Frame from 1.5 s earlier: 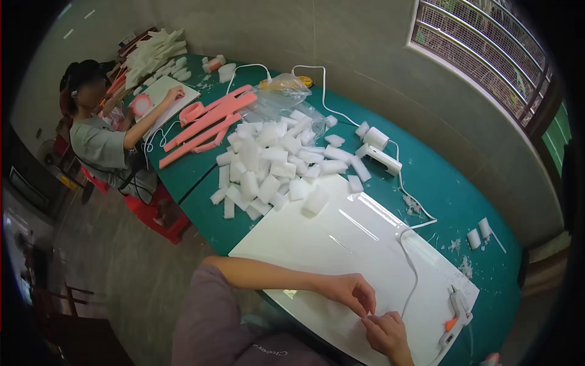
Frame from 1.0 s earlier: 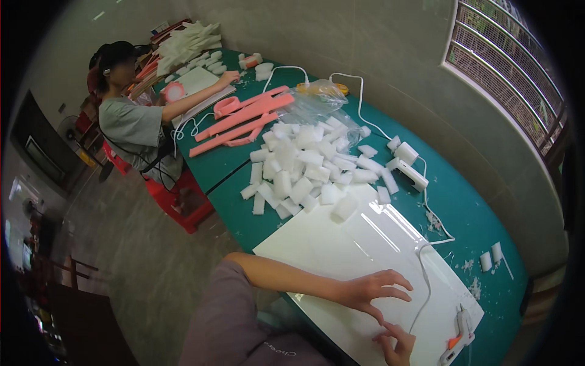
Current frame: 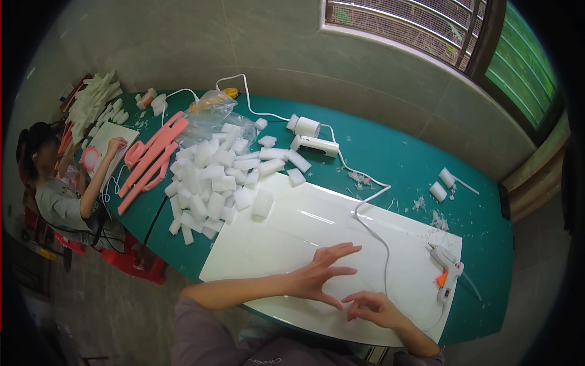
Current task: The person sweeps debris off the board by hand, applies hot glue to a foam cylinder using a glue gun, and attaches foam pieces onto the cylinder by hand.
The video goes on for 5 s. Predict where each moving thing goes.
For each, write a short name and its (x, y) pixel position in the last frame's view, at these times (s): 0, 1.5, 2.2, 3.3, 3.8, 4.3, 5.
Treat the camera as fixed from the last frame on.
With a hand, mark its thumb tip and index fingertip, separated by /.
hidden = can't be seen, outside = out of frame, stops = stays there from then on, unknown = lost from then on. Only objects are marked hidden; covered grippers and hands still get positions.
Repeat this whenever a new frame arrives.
rectangular white foam block: hidden (335, 231) (350, 286) (354, 274) (298, 190) (284, 184) (284, 184)
left hand: (335, 311)/(355, 273) (321, 236)/(322, 232) (334, 289)/(352, 274) (339, 277)/(348, 264) (297, 205)/(306, 196) (291, 199)/(267, 170) (295, 125)/(288, 122)
right hand: (352, 316)/(341, 301) (361, 295)/(354, 284) (359, 297)/(360, 282) (368, 287)/(356, 284) (366, 290)/(353, 293) (359, 295)/(350, 296) (357, 300)/(351, 298)

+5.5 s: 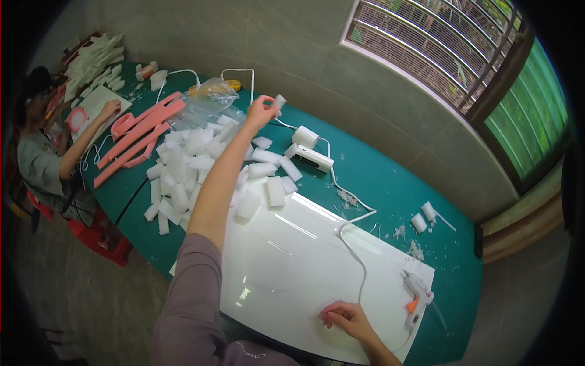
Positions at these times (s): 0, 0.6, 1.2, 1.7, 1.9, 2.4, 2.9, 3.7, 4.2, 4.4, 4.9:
white hot glue gun with orange trigger: (419, 290) (419, 290) (419, 290) (419, 290) (419, 287) (416, 287) (447, 246) (428, 241) (419, 243) stops
small white foam scrap: (279, 102) (260, 127) (269, 118) (332, 165) (381, 212) (394, 218) stops
left hand: (281, 107)/(275, 103) (257, 132)/(256, 123) (267, 124)/(263, 121) (327, 167)/(330, 159) (376, 212)/(380, 205) (381, 216)/(386, 209) (316, 235)/(321, 233) (385, 217)/(386, 212) (387, 223)/(387, 217) stops
right hand: (330, 315)/(324, 312) (317, 323)/(312, 320) (319, 323)/(314, 320) (425, 307)/(427, 305) (415, 315)/(425, 318) (407, 308)/(415, 303) (434, 269)/(440, 259) (419, 262)/(426, 254) (410, 263)/(417, 254) stops

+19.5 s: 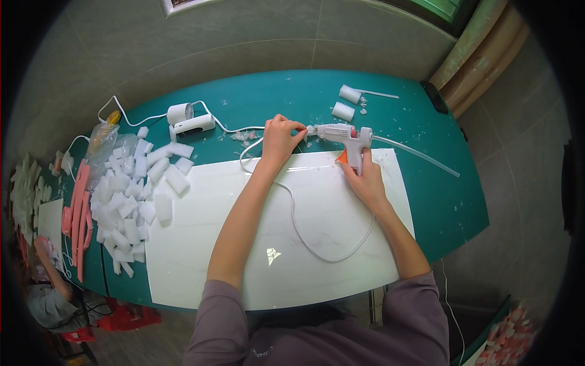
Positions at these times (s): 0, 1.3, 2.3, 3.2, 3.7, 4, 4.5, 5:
right hand: (346, 166)/(361, 143) (344, 167)/(360, 147) (352, 160)/(363, 150) (353, 169)/(367, 167) stops

